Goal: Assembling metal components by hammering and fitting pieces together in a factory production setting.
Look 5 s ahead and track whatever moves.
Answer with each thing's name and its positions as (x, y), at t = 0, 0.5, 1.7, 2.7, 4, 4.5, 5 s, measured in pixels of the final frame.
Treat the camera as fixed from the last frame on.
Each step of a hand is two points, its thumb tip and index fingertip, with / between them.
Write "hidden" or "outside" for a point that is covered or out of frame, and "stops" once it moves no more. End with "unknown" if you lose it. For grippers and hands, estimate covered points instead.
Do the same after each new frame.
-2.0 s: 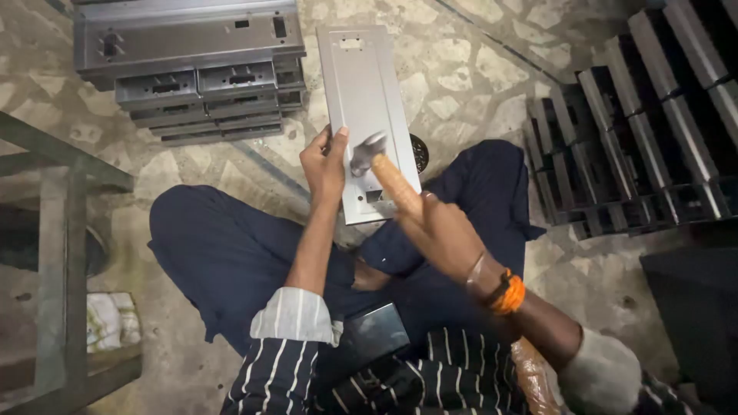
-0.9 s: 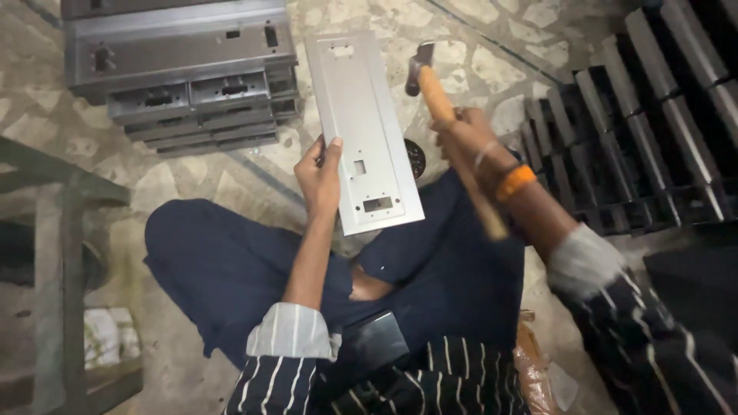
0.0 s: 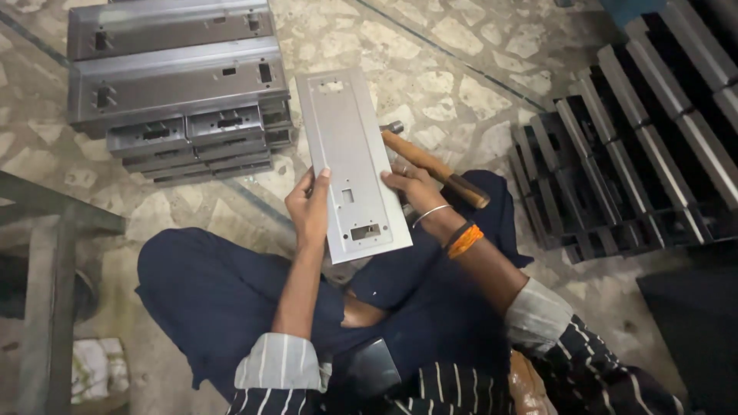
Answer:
silver metal panel with cutouts: (352, 164) (331, 133) (132, 18) (53, 80) stops
stack of metal panels: (182, 95) (182, 95) (182, 95) (182, 95) (150, 67) (154, 83) (133, 109)
left hand: (325, 174)/(319, 162) (306, 166)/(315, 160) (146, 97)/(157, 72) (222, 176)/(237, 172) (194, 177)/(221, 164) (200, 181)/(210, 174) (246, 179)/(258, 176)
right hand: (389, 170)/(377, 171) (385, 159)/(372, 146) (151, 125)/(111, 87) (325, 25)/(328, 31) (246, 60)/(235, 73) (269, 83)/(262, 95) (330, 108)/(323, 108)

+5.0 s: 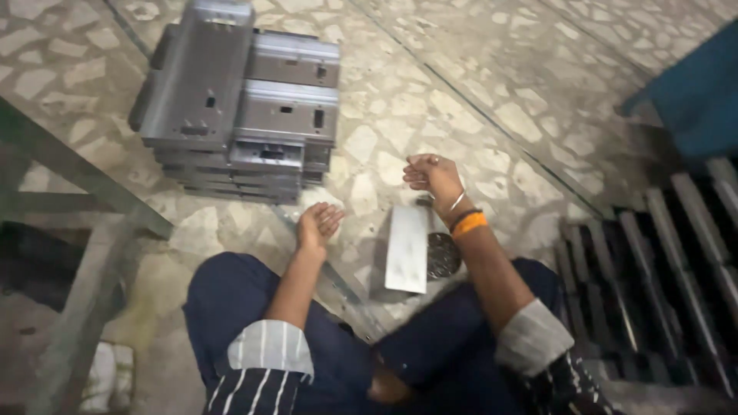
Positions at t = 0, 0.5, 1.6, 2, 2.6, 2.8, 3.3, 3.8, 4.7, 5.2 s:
rectangular steel block: (405, 250) (405, 252) (412, 259) (414, 261) stops
small metal pins: hidden hidden hidden hidden hidden hidden hidden (443, 248) (437, 298) (427, 303)
left hand: (317, 206)/(326, 205) (379, 259)/(377, 232) (406, 312)/(382, 239) (389, 315)/(387, 240) (362, 261)/(370, 232) (363, 259)/(370, 233) (365, 258)/(372, 234) stops
right hand: (417, 163)/(410, 161) (429, 269)/(427, 258) (443, 267)/(445, 255) (434, 270)/(439, 248) (438, 258)/(438, 252) (440, 259)/(440, 256) (440, 266)/(443, 262) (446, 252)/(444, 245) (439, 300)/(440, 286) (429, 310)/(432, 302)

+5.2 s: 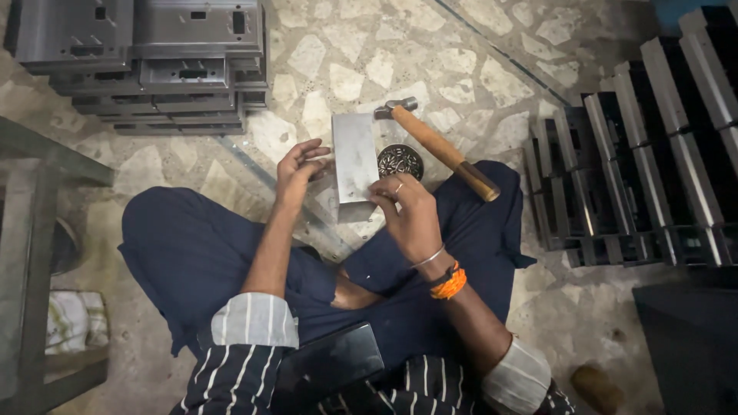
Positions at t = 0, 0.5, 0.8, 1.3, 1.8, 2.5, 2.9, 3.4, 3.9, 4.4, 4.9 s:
silver metal panel with cutouts: hidden hidden hidden hidden hidden outside outside (701, 42) (588, 105) (452, 61) (383, 70)
left hand: (317, 163)/(319, 142) (319, 162)/(321, 141) (320, 163)/(321, 141) (320, 164)/(321, 142) (301, 140)/(299, 128) (612, 87)/(606, 85) (685, 9)/(674, 18) (552, 70)/(556, 63) (466, 164)/(476, 145) (361, 105)/(391, 103) (361, 123)/(352, 113)
right hand: (373, 198)/(374, 189) (376, 195)/(380, 187) (374, 199)/(368, 190) (373, 199)/(372, 168) (383, 199)/(389, 168) outside outside (639, 184)/(718, 128) (536, 124)/(490, 81) (454, 124)/(427, 119) (412, 136)/(408, 114)

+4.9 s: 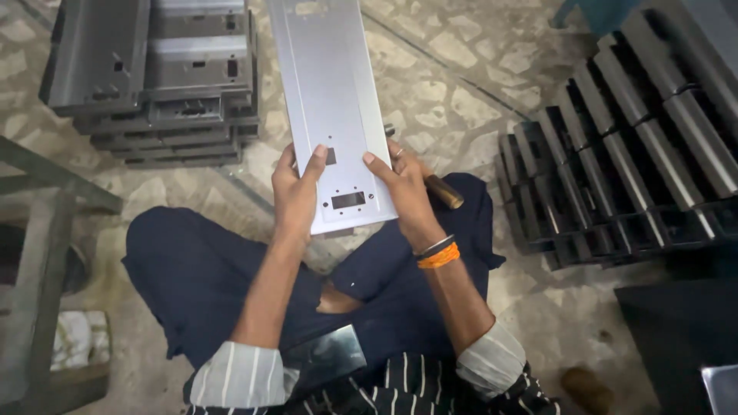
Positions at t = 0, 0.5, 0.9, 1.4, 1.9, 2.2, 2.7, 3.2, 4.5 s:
wooden-handled hammer: (429, 180) (429, 180) (429, 180) (429, 180) (429, 180) (429, 180) (429, 180) (429, 180) (381, 230)
silver metal panel with cutouts: (332, 104) (323, 101) (320, 79) (322, 138) (324, 141) (325, 142) (326, 141) (326, 141) (317, 133)
left hand: (320, 150)/(315, 142) (306, 135)/(305, 127) (303, 89)/(296, 76) (310, 159)/(305, 145) stops
right hand: (365, 159)/(363, 141) (361, 190)/(369, 153) (354, 160)/(366, 112) (345, 223)/(360, 176) (347, 221)/(361, 175) (347, 220)/(364, 176) (347, 220)/(365, 175) (347, 220)/(362, 177) (371, 246)/(385, 238)

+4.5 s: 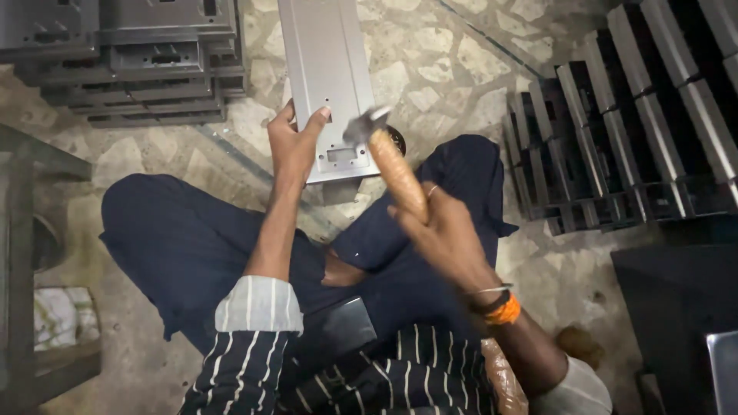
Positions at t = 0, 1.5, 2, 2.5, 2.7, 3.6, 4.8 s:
wooden-handled hammer: (404, 190) (483, 153) (481, 154) (437, 161) (429, 135) (422, 118) (422, 118)
silver metal panel with cutouts: (327, 78) (333, 81) (334, 81) (334, 80) (323, 86) (244, 78) (260, 91)
left hand: (324, 112)/(316, 98) (328, 111)/(319, 101) (329, 112)/(321, 100) (328, 111)/(320, 100) (317, 117)/(310, 110) (258, 131)/(300, 107) (267, 132)/(307, 111)
right hand: (396, 207)/(409, 199) (441, 158)/(450, 152) (426, 166)/(439, 155) (409, 153)/(423, 166) (408, 122)/(416, 127) (378, 143)/(377, 134) (374, 144)/(377, 139)

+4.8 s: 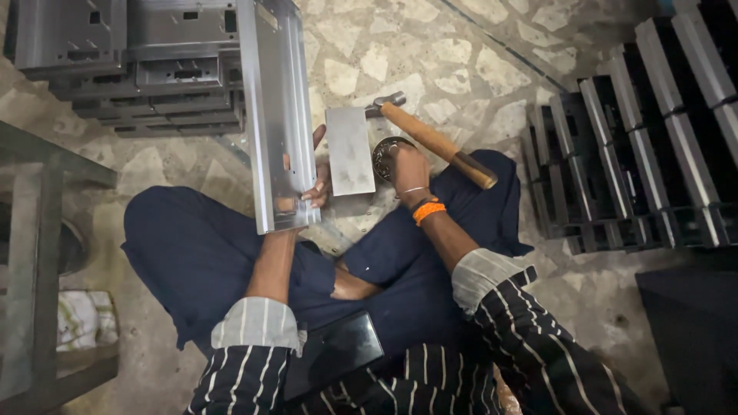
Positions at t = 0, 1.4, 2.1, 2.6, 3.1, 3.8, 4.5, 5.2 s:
silver metal panel with cutouts: (277, 113) (278, 114) (277, 113) (286, 121) (348, 120) stops
small metal pins: hidden (345, 185) (363, 182) (364, 185) hidden hidden hidden hidden
left hand: (281, 153)/(321, 131) (283, 153)/(321, 132) (282, 153)/(323, 132) (291, 157)/(322, 134) (326, 147)/(327, 132) (329, 146)/(324, 132) stops
right hand: (388, 161)/(392, 157) (350, 189)/(345, 166) (366, 193)/(363, 171) (368, 191)/(368, 176) (387, 198)/(389, 180) (387, 187)/(387, 172) stops

